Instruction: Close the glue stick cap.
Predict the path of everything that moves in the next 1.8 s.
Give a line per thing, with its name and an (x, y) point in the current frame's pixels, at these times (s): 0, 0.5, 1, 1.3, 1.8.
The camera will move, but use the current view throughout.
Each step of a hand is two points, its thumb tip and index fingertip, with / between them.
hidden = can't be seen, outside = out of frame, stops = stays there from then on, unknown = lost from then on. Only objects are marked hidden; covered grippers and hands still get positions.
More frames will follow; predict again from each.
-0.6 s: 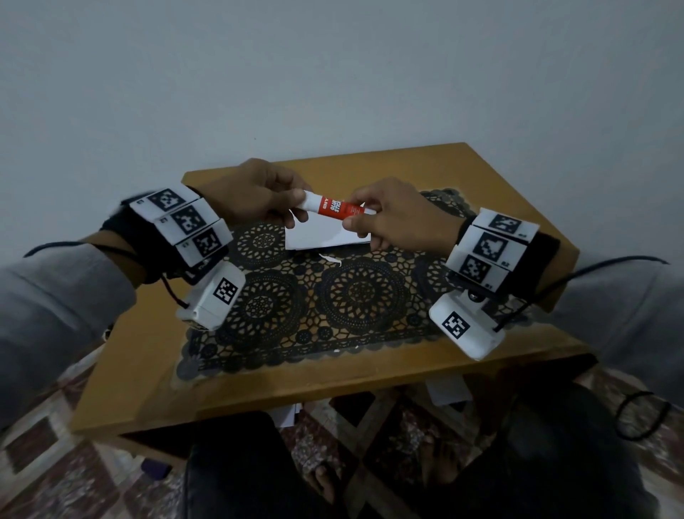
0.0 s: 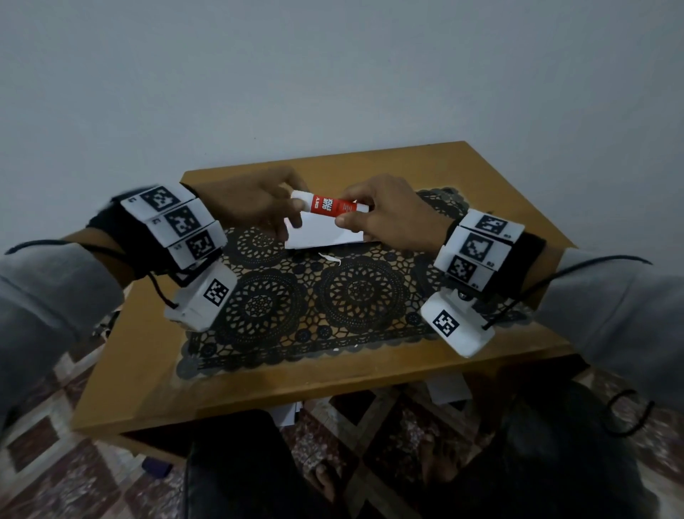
red and white glue stick: (328, 205) (329, 200) (330, 174) (316, 167) (329, 171)
left hand: (305, 196)/(302, 205) (309, 170)/(295, 207) (306, 159)/(309, 163) (306, 131)/(302, 140) (268, 166)/(268, 153)
right hand: (332, 216)/(332, 209) (330, 210)/(333, 206) (328, 191)/(338, 182) (311, 170)/(318, 160) (330, 181)/(333, 173)

